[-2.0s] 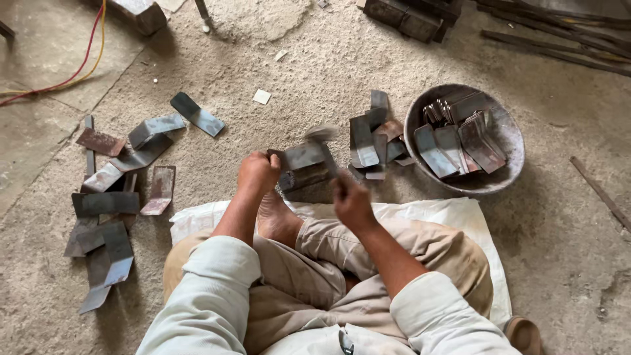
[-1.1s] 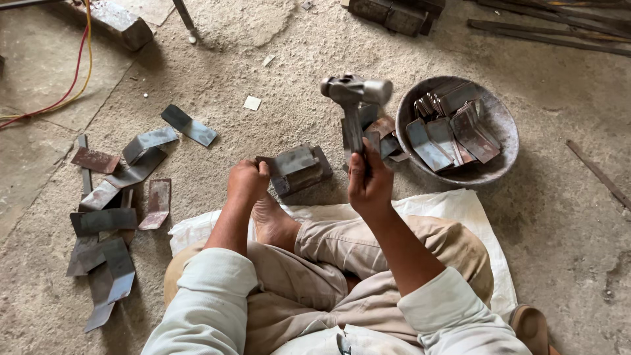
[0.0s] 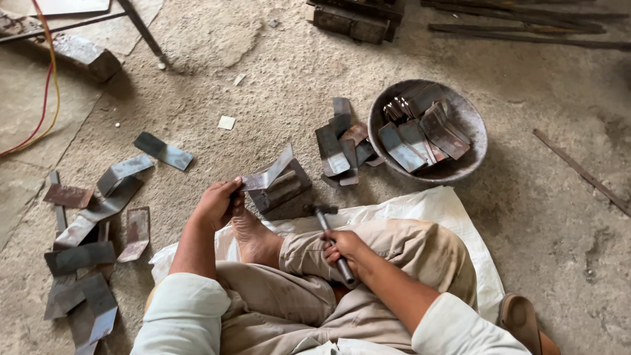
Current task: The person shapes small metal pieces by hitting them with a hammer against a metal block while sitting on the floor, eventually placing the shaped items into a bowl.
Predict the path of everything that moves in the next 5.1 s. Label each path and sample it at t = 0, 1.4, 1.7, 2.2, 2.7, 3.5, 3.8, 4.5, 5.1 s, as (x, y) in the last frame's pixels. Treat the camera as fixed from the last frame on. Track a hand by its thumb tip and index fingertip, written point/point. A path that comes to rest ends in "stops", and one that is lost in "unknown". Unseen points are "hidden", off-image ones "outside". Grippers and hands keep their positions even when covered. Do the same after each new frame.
ball-peen hammer: (328, 235) (323, 228) (321, 226) (321, 231) (323, 201) (287, 178) (456, 185) (445, 193) (436, 174)
bent grey metal plate: (270, 174) (352, 174) stops
bent blue-grey metal plate: (163, 151) (163, 151) (172, 155) (259, 179) (265, 182) stops
left hand: (238, 179)/(239, 190) (160, 150)/(132, 149) (151, 143)/(146, 153) (231, 181)/(231, 190) (244, 189)/(245, 196) (244, 187)/(242, 193) (244, 188)/(243, 195) stops
right hand: (325, 230)/(322, 237) (323, 227)/(318, 233) (320, 225)/(314, 230) (317, 231)/(315, 236) (324, 219)/(325, 224) (297, 198)/(301, 198) (390, 178)/(396, 157) (358, 186)/(356, 181) (350, 185)/(355, 182)

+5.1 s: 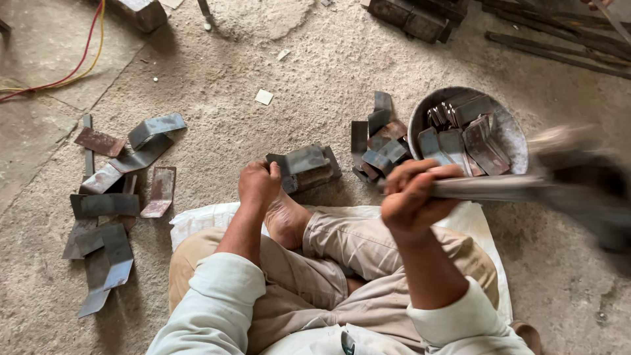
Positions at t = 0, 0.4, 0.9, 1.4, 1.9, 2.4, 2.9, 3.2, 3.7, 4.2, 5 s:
ball-peen hammer: (513, 187) (370, 136) (342, 155) (357, 195) (338, 217) (334, 223) (339, 222) (341, 218) (348, 213) (352, 210) (340, 214)
bent blue-grey metal plate: (297, 161) (295, 163) (293, 160) (294, 159) (337, 138) (391, 134) stops
bent dark blue metal plate: (104, 205) (104, 205) (104, 205) (104, 205) (104, 205) (104, 205) (104, 205) (104, 205) (104, 205) (112, 202) (277, 163)
left hand: (275, 163)/(272, 171) (273, 165)/(269, 172) (272, 165)/(268, 173) (266, 159)/(269, 171) (310, 154)/(316, 160) (334, 180)/(309, 145) (330, 182)/(313, 136) (329, 179)/(305, 139) (328, 185)/(305, 138) (175, 182)/(149, 183) (312, 159)/(311, 158)
right hand: (408, 182)/(414, 179) (365, 174)/(370, 167) (346, 186)/(352, 176) (351, 211)/(354, 214) (335, 226)/(338, 233) (326, 228)/(332, 234) (335, 225)/(340, 231) (338, 224)/(344, 229) (346, 220)/(355, 228) (351, 216)/(350, 221) (337, 219)/(338, 225)

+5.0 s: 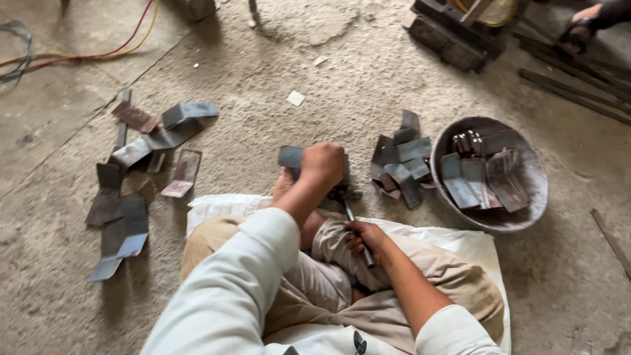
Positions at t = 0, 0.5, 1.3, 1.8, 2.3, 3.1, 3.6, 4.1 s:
ball-peen hammer: (352, 219) (349, 219) (538, 142) (353, 144) (338, 161) (368, 118) (348, 161) (363, 164)
bent dark blue metal plate: (298, 158) (326, 156) (324, 152) (322, 153) (320, 148) stops
left hand: (333, 158)/(332, 158) (304, 150)/(279, 150) (305, 147)/(297, 150) (303, 147)/(296, 148) (302, 147)/(294, 150) (296, 145)/(289, 148) stops
right hand: (347, 223)/(348, 229) (346, 220)/(344, 229) (446, 172)/(456, 159) (354, 163)/(360, 151) (356, 170)/(356, 159) (365, 151)/(372, 139) (348, 169)/(351, 160) (356, 175)/(361, 165)

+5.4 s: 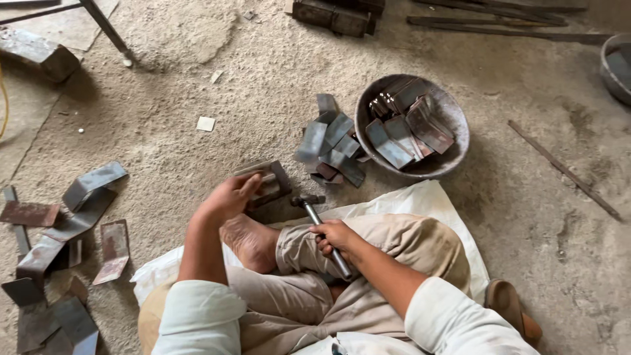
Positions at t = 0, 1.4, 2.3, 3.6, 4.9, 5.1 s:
ball-peen hammer: (317, 223) (323, 221) (317, 223) (325, 220) (442, 160) (275, 191)
bent rusty metal plate: (112, 252) (108, 237) (307, 149) (255, 188) (242, 180) (238, 180)
left hand: (255, 180)/(258, 179) (136, 232)/(141, 245) (304, 149)/(284, 139) (235, 182)/(236, 194) (231, 175)/(227, 181) (230, 176)/(229, 182)
right hand: (311, 229)/(316, 232) (317, 221)/(324, 230) (312, 225)/(315, 231) (318, 227)/(319, 231) (356, 185)/(362, 153) (285, 194)/(287, 184)

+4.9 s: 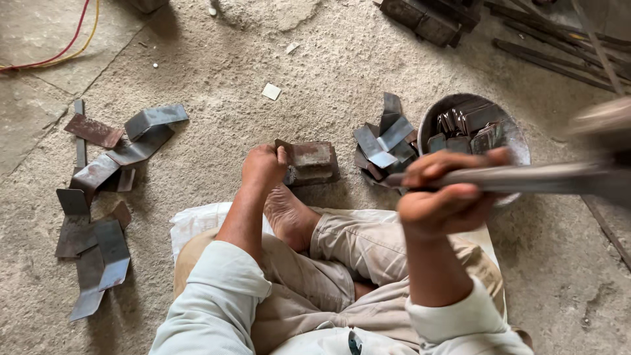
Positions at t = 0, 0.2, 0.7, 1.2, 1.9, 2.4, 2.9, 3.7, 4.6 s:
ball-peen hammer: (537, 178) (328, 172) (420, 155) (471, 129) (367, 154) (341, 168) (346, 221) (342, 217) (348, 210)
bent rusty metal plate: (304, 154) (300, 153) (301, 156) (298, 156) (294, 155) (289, 155) (294, 139) hidden (379, 132)
left hand: (283, 148)/(276, 153) (283, 148)/(279, 154) (280, 150)/(274, 154) (276, 150)/(268, 156) (272, 148)/(264, 155) (268, 147)/(264, 154) (267, 141)/(266, 152) (222, 177)/(209, 161) (125, 153)/(117, 161)
right hand: (433, 184)/(445, 153) (338, 178)/(341, 168) (383, 175)/(382, 168) (427, 168)/(426, 144) (363, 175)/(365, 164) (345, 181)/(348, 176) (342, 227)/(345, 231) (338, 220)/(345, 228) (348, 203)/(343, 212)

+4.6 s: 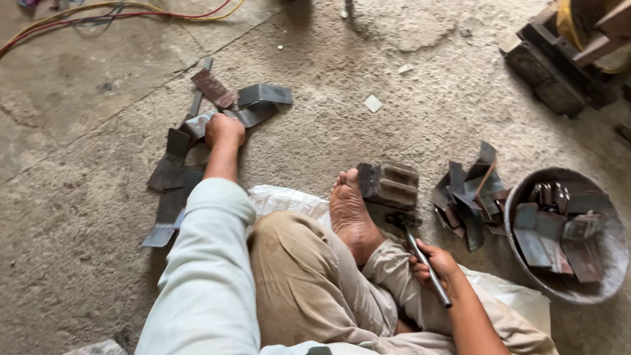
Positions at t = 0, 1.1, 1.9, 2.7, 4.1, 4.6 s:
ball-peen hammer: (416, 248) outside outside (431, 212) (470, 199) (444, 228)
bent dark grey metal plate: (250, 115) (417, 187) (416, 187) (408, 187) (406, 185) (396, 171)
left hand: (236, 118)/(225, 122) (385, 172)/(378, 170) (385, 171)/(375, 170) (379, 170)/(373, 169) (373, 167)/(364, 167) (361, 156)/(361, 165)
right hand: (419, 241)/(411, 249) outside outside (439, 217)/(442, 208) (461, 215)/(467, 207) (439, 241)/(433, 239)

